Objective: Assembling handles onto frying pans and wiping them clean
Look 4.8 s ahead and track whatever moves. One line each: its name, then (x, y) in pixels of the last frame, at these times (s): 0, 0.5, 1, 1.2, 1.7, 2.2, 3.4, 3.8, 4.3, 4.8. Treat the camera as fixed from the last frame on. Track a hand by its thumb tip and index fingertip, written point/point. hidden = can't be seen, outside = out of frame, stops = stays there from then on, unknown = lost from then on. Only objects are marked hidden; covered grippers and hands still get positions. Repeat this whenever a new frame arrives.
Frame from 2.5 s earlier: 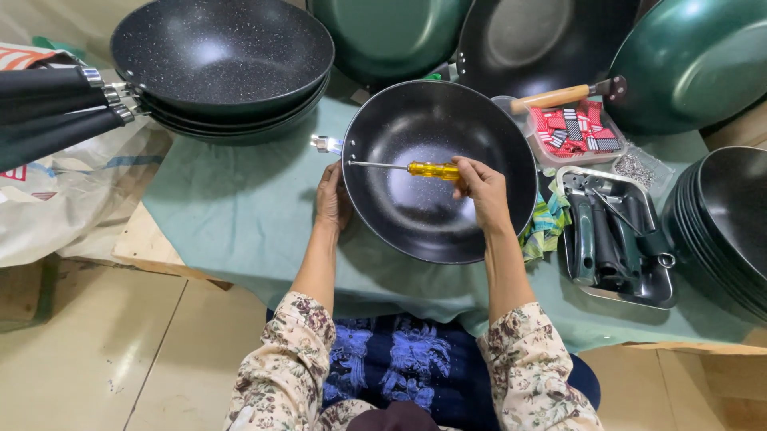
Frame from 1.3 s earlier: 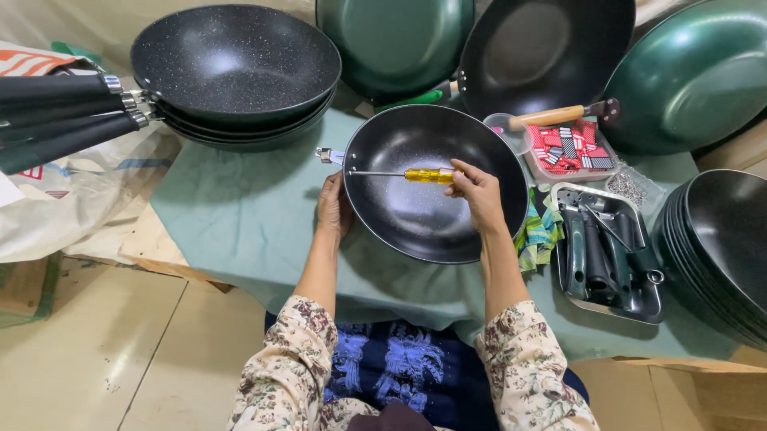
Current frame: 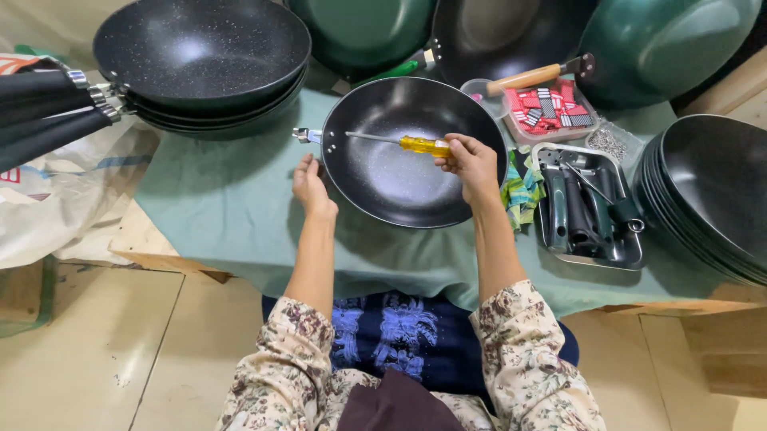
black frying pan with metal bracket: (413, 152) (413, 152) (413, 152) (413, 152) (423, 157) (427, 172) (404, 159) (396, 155) (396, 149) (381, 153)
yellow-handled screwdriver: (407, 142) (547, 167) (532, 193) (532, 198) (527, 201) stops
left hand: (315, 162)/(310, 156) (497, 187)/(509, 178) (529, 223)/(536, 209) (537, 218)/(546, 208) (480, 231)/(480, 225) (345, 214)/(362, 212) (335, 174)/(346, 163) (330, 162)/(336, 154) (420, 159)/(433, 151) (510, 168)/(518, 144)
right hand: (453, 141)/(448, 135) (593, 200)/(593, 190) (533, 223)/(539, 213) (517, 230)/(526, 216) (520, 220)/(525, 210) (527, 170)/(533, 164) (476, 205)/(482, 190) (461, 204)/(467, 187) (572, 212)/(583, 200) (611, 230)/(629, 212)

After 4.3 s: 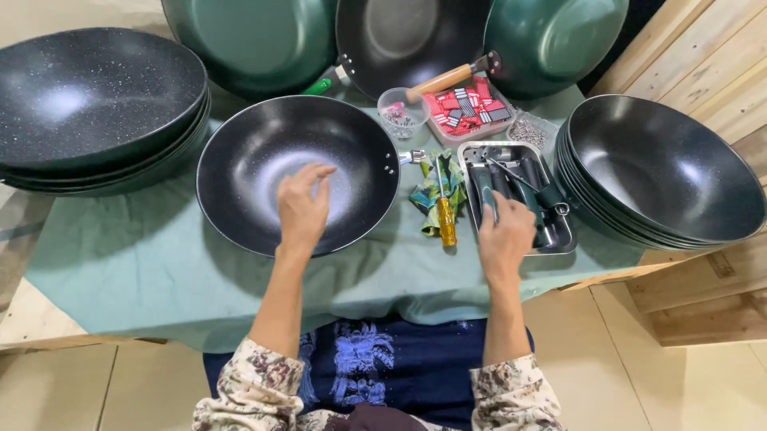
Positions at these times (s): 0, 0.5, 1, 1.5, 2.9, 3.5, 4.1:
black pan handle grip: hidden hidden (539, 178) (492, 154) (467, 146) (466, 154) (466, 162)
left hand: (326, 180)/(336, 171) (428, 172)/(430, 148) (423, 168)/(420, 156) (427, 164)/(422, 153) (425, 165)/(421, 150) (424, 174)/(421, 158) (422, 177)/(419, 163)
right hand: (488, 207)/(495, 194) (527, 218)/(539, 198) (577, 186)/(594, 173) (519, 155)/(517, 142) (500, 134)/(501, 121) (498, 141)/(503, 129) (495, 148)/(503, 139)

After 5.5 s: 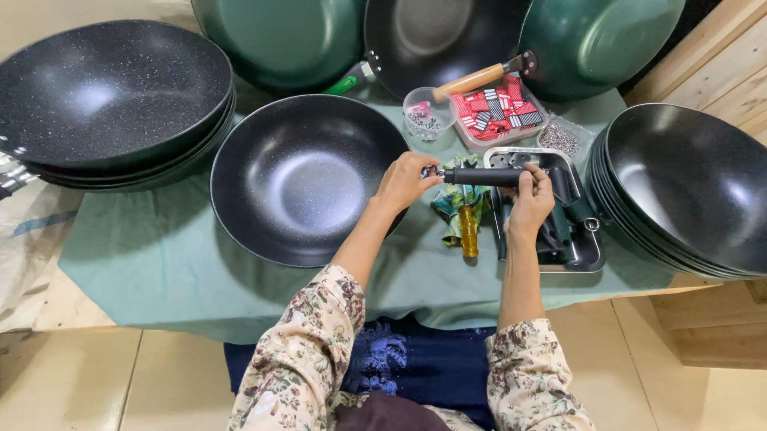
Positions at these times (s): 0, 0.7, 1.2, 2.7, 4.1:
black pan handle grip: (487, 177) (485, 170) (484, 173) (486, 175) (469, 172)
right hand: (527, 174)/(530, 165) (526, 156)/(527, 153) (517, 158)/(523, 155) (524, 174)/(523, 164) (501, 170)/(504, 152)

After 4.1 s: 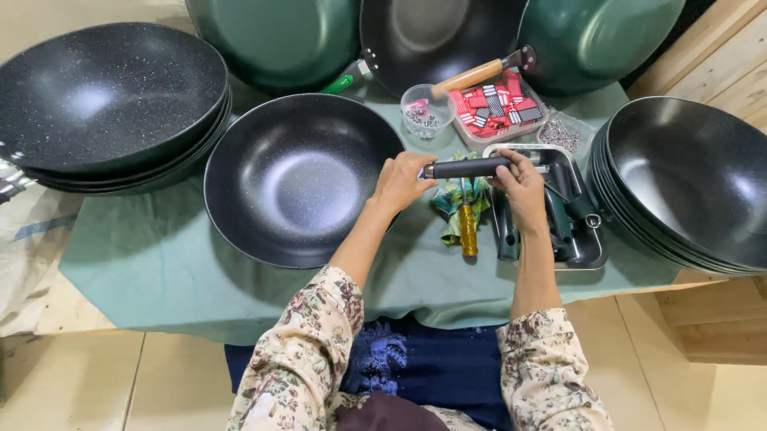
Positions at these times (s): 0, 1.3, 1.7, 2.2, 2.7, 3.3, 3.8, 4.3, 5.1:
green handle end cap with long eye bolt: (580, 208) (572, 209) (578, 217) (579, 231) (560, 176) (571, 164) (516, 166) stops
left hand: (435, 184)/(436, 160) (452, 182)/(456, 159) (450, 181)/(455, 158) (451, 183)/(456, 160) (449, 184)/(454, 162) (449, 184)/(455, 162) (448, 183)/(454, 160) (450, 182)/(456, 159) (502, 187)/(508, 153)
right hand: (500, 167)/(503, 148) (563, 224)/(585, 206) (584, 232)/(589, 209) (597, 214)/(595, 200) (606, 169)/(605, 151) (626, 161)/(623, 136) (541, 158)/(539, 142) (521, 163)/(549, 134) (521, 149)/(528, 169)

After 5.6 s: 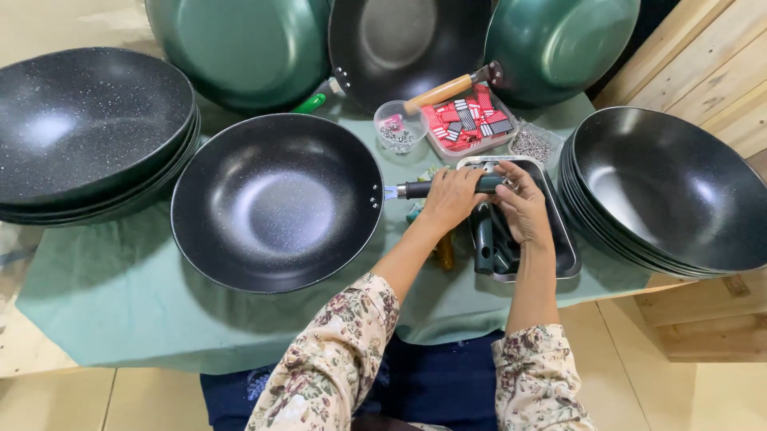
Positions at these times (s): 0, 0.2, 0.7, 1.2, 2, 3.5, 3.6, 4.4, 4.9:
right hand: (493, 184)/(502, 162) (491, 186)/(497, 169) (509, 174)/(506, 166) (514, 179)/(511, 168) (506, 183)/(507, 174) (508, 186)/(506, 177) (509, 181)/(506, 180) (505, 184)/(501, 179) (501, 174)/(505, 191)

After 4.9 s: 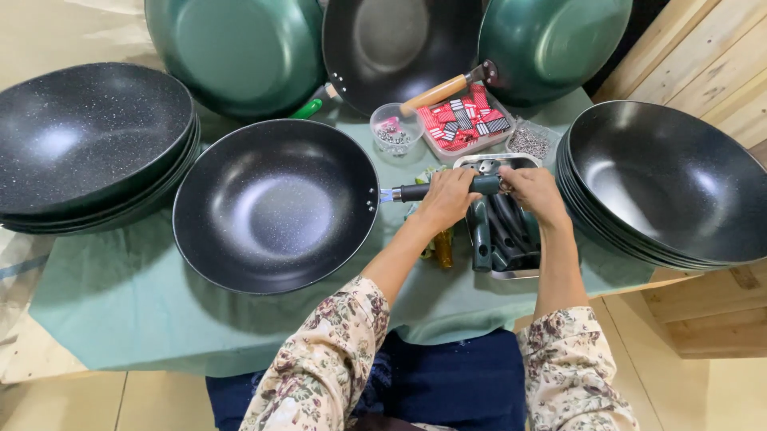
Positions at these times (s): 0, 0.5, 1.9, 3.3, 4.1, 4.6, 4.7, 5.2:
right hand: (502, 173)/(506, 190) (504, 169)/(501, 169) (495, 166)/(500, 186) (495, 175)/(496, 173) (492, 186)/(489, 175) (493, 174)/(499, 193) (491, 176)/(492, 171) (494, 182)/(493, 189)

